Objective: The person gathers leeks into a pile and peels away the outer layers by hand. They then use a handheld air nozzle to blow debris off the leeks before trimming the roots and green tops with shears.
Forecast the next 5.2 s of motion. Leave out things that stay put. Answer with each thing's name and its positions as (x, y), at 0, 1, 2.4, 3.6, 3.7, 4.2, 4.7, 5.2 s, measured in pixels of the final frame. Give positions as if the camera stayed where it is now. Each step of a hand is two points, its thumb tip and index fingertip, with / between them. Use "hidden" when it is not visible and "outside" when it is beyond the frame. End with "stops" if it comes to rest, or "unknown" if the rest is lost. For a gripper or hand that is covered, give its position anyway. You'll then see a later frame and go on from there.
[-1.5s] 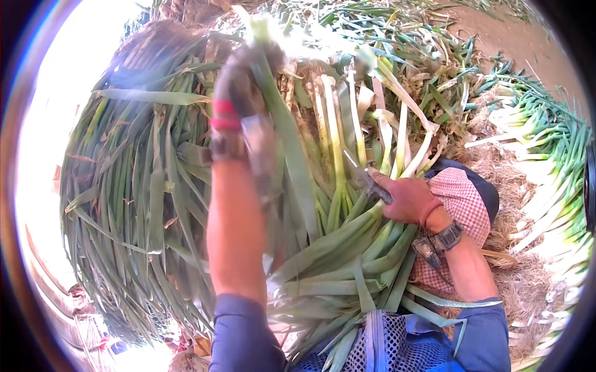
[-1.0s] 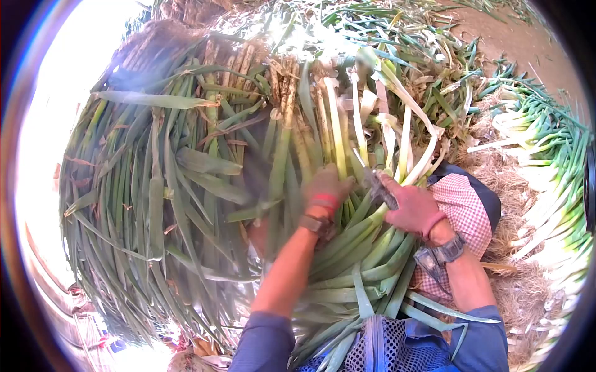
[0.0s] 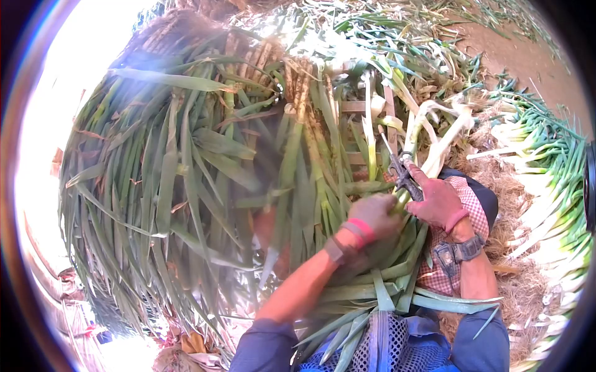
handheld air nozzle: (403, 175) (363, 165) (399, 190) (373, 142) (378, 156) (395, 174) (405, 197) (423, 185)
thick peeled leek: (408, 163) (387, 157) stops
slender leek: hidden (335, 132) (347, 142) (344, 137) (344, 135) (353, 143) (348, 99) (361, 120)
left hand: (398, 210)/(392, 198) (327, 150)/(320, 145) (352, 166)/(355, 157) (356, 160)/(341, 154) (354, 158)/(342, 156) (353, 159)/(351, 161) (363, 112)/(357, 109) (369, 137)/(363, 138)
right hand: (411, 204)/(412, 163) (383, 185)/(370, 153) (414, 217)/(405, 178) (389, 160)/(377, 131) (396, 172)/(383, 144) (413, 195)/(401, 160) (423, 221)/(408, 184) (435, 212)/(429, 172)

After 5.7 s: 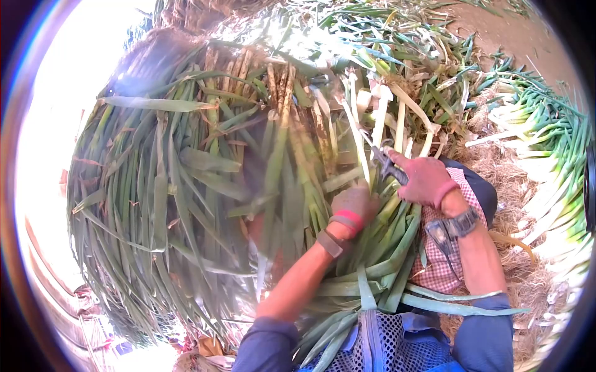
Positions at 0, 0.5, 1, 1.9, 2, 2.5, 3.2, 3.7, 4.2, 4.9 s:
handheld air nozzle: (386, 165) (371, 156) (388, 179) (355, 212) (357, 197) (348, 200) (331, 134) (359, 158) (388, 183) (369, 193)
long leek with yellowish stalk: hidden hidden (323, 158) (317, 168) (318, 167) (319, 167) (322, 152) (328, 152) (327, 121) (325, 149)
left hand: (376, 193)/(363, 189) (373, 203)/(361, 188) (373, 207)/(374, 206) (336, 206)/(334, 207) (332, 202)/(332, 200) (328, 194)/(327, 192) (334, 184)/(325, 184) (350, 185)/(336, 187) (344, 145)/(332, 146) (354, 203)/(357, 198)
right hand: (405, 188)/(393, 149) (393, 175)/(376, 142) (412, 198)/(393, 162) (383, 226)/(361, 196) (381, 214)/(364, 181) (369, 216)/(356, 184) (345, 146)/(336, 119) (383, 171)/(363, 146) (407, 205)/(394, 168) (392, 210)/(374, 179)

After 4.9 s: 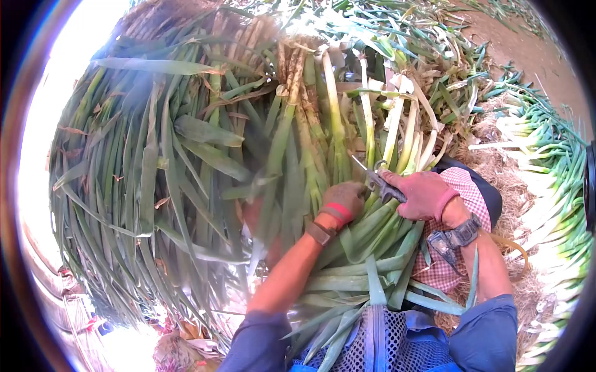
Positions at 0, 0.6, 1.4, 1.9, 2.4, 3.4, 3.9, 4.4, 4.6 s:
handheld air nozzle: (382, 184) (378, 179) (341, 92) (391, 169) (400, 202) (398, 195) (404, 197) (431, 168) (405, 172)
long leek with yellowish stalk: (338, 132) (335, 127) (335, 126) (353, 127) (346, 130) (342, 128) (321, 78) (375, 97) (388, 130)
left hand: (361, 193)/(363, 187) (346, 170)/(340, 165) (356, 154)/(336, 147) (366, 161)/(354, 158) (360, 153)/(349, 161) (356, 154)/(344, 157) (331, 53)/(326, 57) (386, 121)/(380, 127) (380, 159)/(376, 156)
right hand: (405, 205)/(387, 170) (398, 198)/(381, 165) (358, 109)/(348, 83) (413, 192)/(398, 158) (421, 229)/(410, 188) (417, 224)/(408, 177) (424, 225)/(412, 179) (440, 204)/(441, 150) (419, 205)/(416, 156)

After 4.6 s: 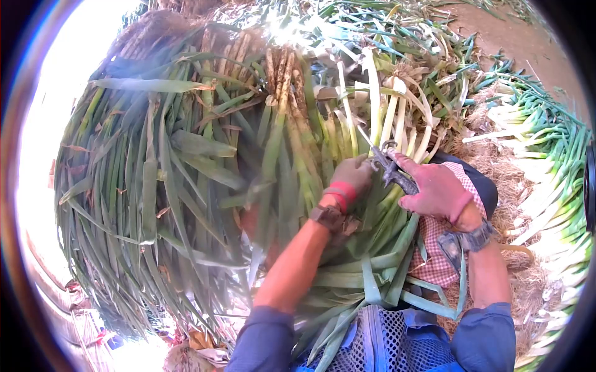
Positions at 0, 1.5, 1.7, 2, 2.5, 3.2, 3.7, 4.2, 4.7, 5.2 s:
handheld air nozzle: (391, 169) (388, 173) (388, 174) (388, 175) (340, 187) (304, 121) (345, 180) (380, 198) (364, 202) (368, 198)
leek with brown-streaked skin: hidden hidden hidden (313, 137) (293, 142) (292, 137) (303, 148) (300, 150) (297, 152) (300, 163)
bunch of outer leek leaves: (335, 144) (313, 100) outside hidden hidden hidden hidden hidden hidden hidden
green outer leek leaf: hidden hidden hidden hidden hidden hidden hidden hidden (291, 137) (234, 23)
left hand: (368, 159)/(365, 157) (327, 114)/(327, 115) (294, 9)/(307, 8) (318, 85)/(309, 89) (304, 165)/(289, 153) (307, 163)/(296, 166) (325, 177)/(317, 181) (275, 119)/(278, 120) (319, 162)/(296, 147) (228, 36)/(240, 41)
right hand: (408, 200)/(402, 153) (411, 195)/(392, 163) (412, 196)/(393, 164) (409, 194)/(395, 161) (371, 206)/(353, 170) (325, 135)/(312, 109) (366, 204)/(354, 163) (394, 227)/(389, 180) (385, 229)/(375, 183) (385, 226)/(376, 180)

